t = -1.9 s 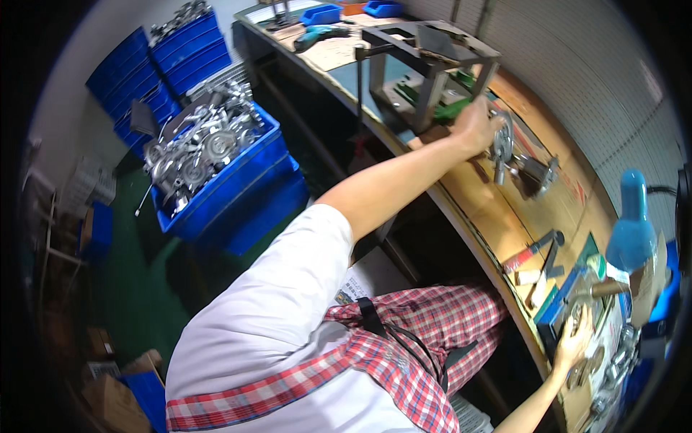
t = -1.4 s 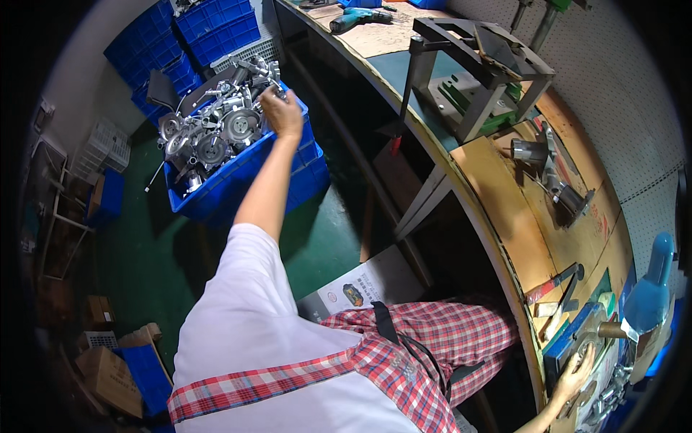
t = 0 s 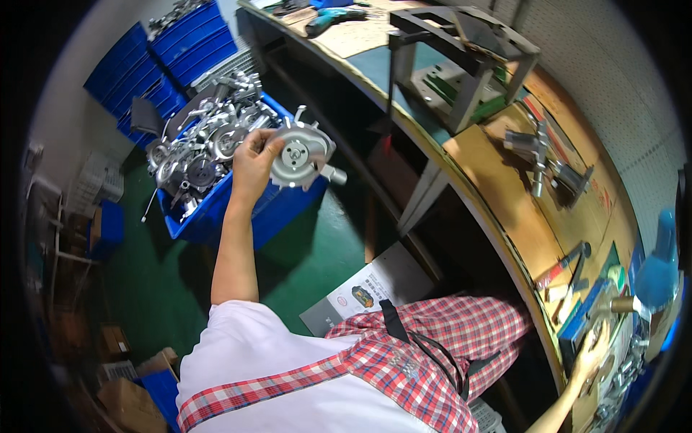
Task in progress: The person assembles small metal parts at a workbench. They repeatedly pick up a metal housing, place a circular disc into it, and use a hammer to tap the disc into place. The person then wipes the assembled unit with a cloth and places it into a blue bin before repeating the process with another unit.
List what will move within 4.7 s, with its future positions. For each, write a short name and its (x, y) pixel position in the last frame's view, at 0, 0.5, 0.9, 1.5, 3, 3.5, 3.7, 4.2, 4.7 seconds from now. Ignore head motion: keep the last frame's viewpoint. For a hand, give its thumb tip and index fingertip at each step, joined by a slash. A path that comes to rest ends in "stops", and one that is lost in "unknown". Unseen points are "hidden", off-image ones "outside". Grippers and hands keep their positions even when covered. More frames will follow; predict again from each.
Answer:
silver metal housing with wire: (299, 155) (575, 215) (587, 338) (501, 351) (543, 343) (537, 349) (539, 348) (531, 354) (529, 354)
small white brush: hidden hidden hidden (631, 352) (596, 374) (562, 373) (558, 378) (606, 367) hidden
left hand: (282, 139)/(278, 136) (553, 174)/(547, 162) (585, 281)/(575, 267) (477, 375)/(507, 359) (524, 358)/(529, 339) (519, 358)/(525, 340) (521, 361)/(528, 344) (516, 367)/(522, 352) (507, 372)/(520, 337)
right hand: (592, 332)/(606, 320) (586, 323)/(603, 313) (551, 364)/(558, 341) (528, 408)/(517, 400) (573, 402)/(587, 392) (539, 397)/(554, 384) (540, 397)/(549, 386) (595, 385)/(598, 374) (612, 330)/(619, 322)

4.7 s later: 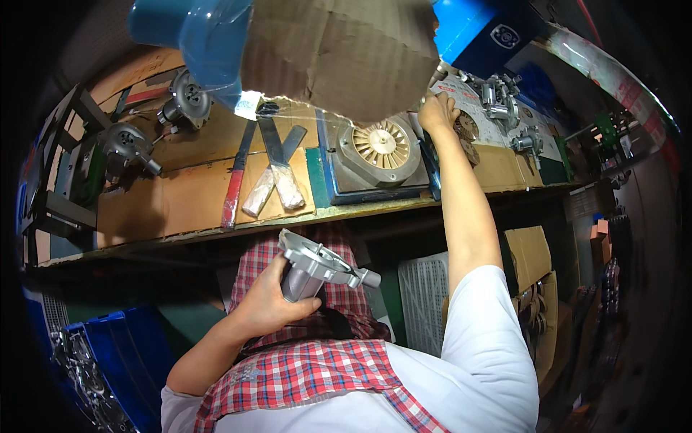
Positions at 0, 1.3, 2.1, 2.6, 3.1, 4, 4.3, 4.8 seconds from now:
silver metal housing with wire: (315, 267) (403, 192) (385, 135) (386, 124) (392, 126) (404, 132) (391, 140) (391, 140)
long taped press lever: (616, 81) (616, 81) (616, 81) (616, 81) (599, 126) (557, 194) (562, 188) (531, 183)
left hand: (319, 303)/(301, 256) (344, 241)/(341, 223) (330, 145)/(321, 145) (400, 136)/(369, 72) (423, 128)/(390, 101) (454, 137)/(425, 75) (561, 413)/(596, 372) (527, 391)/(539, 361)
right hand: (427, 103)/(427, 90) (385, 210)/(403, 174) (375, 136)/(390, 126) (452, 153)/(466, 102) unknown

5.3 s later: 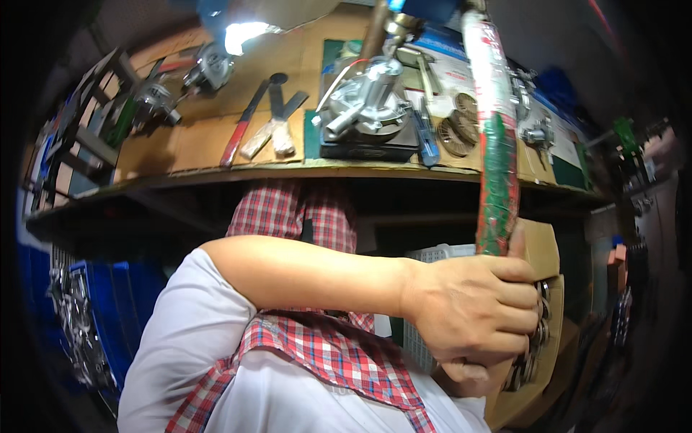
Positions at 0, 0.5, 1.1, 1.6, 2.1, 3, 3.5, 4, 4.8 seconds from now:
silver metal housing with wire: (368, 101) (368, 101) (368, 101) (368, 101) (368, 101) (368, 101) (368, 101) (357, 98) (339, 227)
long taped press lever: (496, 135) (481, 119) (505, 129) (514, 136) (527, 138) (561, 161) hidden outside outside
left hand: (482, 377)/(510, 338) (480, 370)/(548, 334) (464, 343)/(508, 307) (461, 325)/(496, 289) (460, 312)/(492, 284) (458, 297)/(496, 281) (355, 223)/(374, 193) (261, 152)/(261, 122) (348, 231)/(355, 214)
right hand: (468, 221)/(490, 174) (476, 272)/(508, 217) (511, 301)/(543, 208) (511, 294)/(543, 206) (512, 297)/(544, 210) (526, 300)/(541, 224) unknown

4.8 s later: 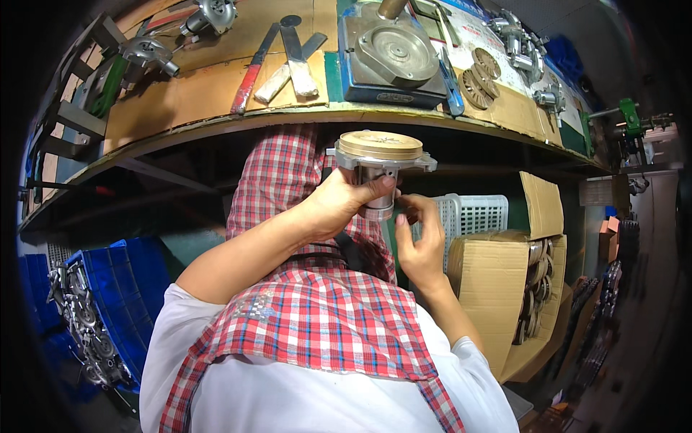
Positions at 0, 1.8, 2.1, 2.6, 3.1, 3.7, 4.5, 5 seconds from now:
silver metal housing with wire: (378, 176) (421, 115) (406, 37) (399, 44) (405, 45) stops
long taped press lever: hidden hidden hidden hidden (644, 112) (542, 99) (550, 103) (586, 102)
left hand: (393, 180)/(394, 163) (386, 184)/(399, 176) (347, 53)/(357, 57) (344, 48)/(339, 46) (384, 49)/(385, 24) (606, 249)/(636, 207) (629, 222)/(658, 180) (593, 207)/(632, 189)
right hand: (396, 221)/(402, 203) (413, 131)/(431, 105) (402, 34)/(429, 25) (410, 52)/(431, 31) (637, 298)/(671, 227) (499, 249)/(537, 211) (501, 247)/(544, 206) (555, 275)/(580, 218)

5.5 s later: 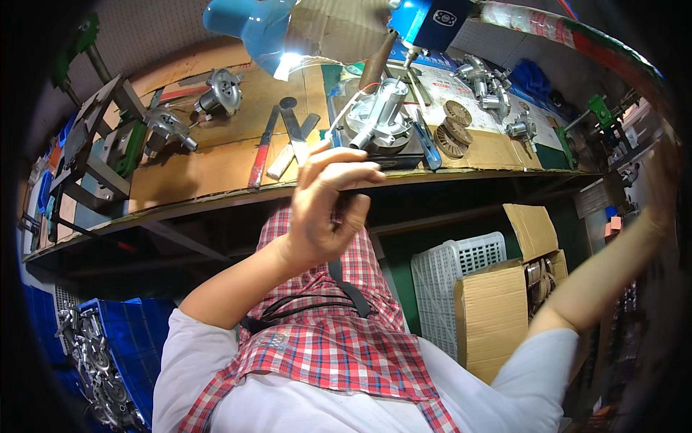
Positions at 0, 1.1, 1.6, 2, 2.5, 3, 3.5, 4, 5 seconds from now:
silver metal housing with wire: (382, 117) (365, 222) (362, 245) (368, 252) (365, 249) stops
tan vaned impeller disc: hidden (359, 195) (357, 219) (365, 228) (360, 225) (359, 227) (353, 229) (357, 228) (360, 228)
long taped press lever: (589, 43) (530, 25) stops
left hand: (366, 198)/(374, 173) (380, 232)/(382, 212) (380, 247)/(377, 235) (382, 256)/(378, 247) (380, 249)/(375, 247) (376, 252)/(372, 250) (368, 251)/(372, 244) (377, 248)/(373, 243) (379, 249)/(375, 241)

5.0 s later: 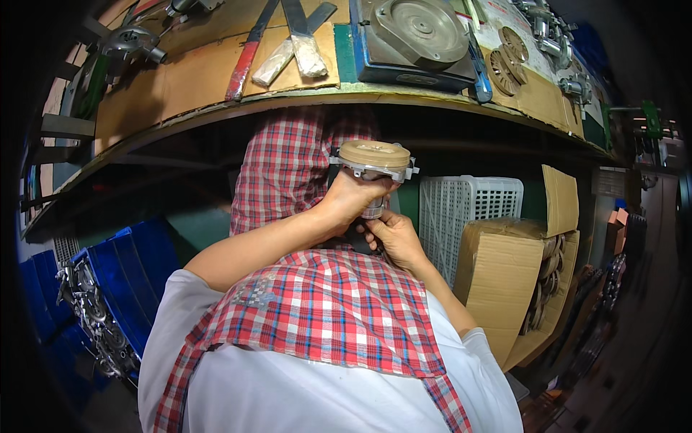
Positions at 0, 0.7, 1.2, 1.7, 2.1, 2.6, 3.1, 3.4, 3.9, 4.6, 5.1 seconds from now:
left hand: (395, 187)/(391, 173) (395, 187)/(392, 171) (395, 186)/(392, 174) (394, 185)/(391, 171) (395, 182)/(389, 175) (396, 183)/(390, 177) (392, 182)/(388, 168) (389, 188)/(387, 169) (380, 190)/(380, 167) stops
right hand: (366, 218)/(361, 219) (361, 220)/(362, 219) (363, 219)/(360, 218) (363, 217)/(359, 219) (362, 217)/(359, 218) (362, 218)/(359, 219) (414, 197)/(419, 180) (393, 185)/(407, 141) (393, 175)/(399, 153) (388, 177)/(393, 158) (387, 175)/(396, 154)

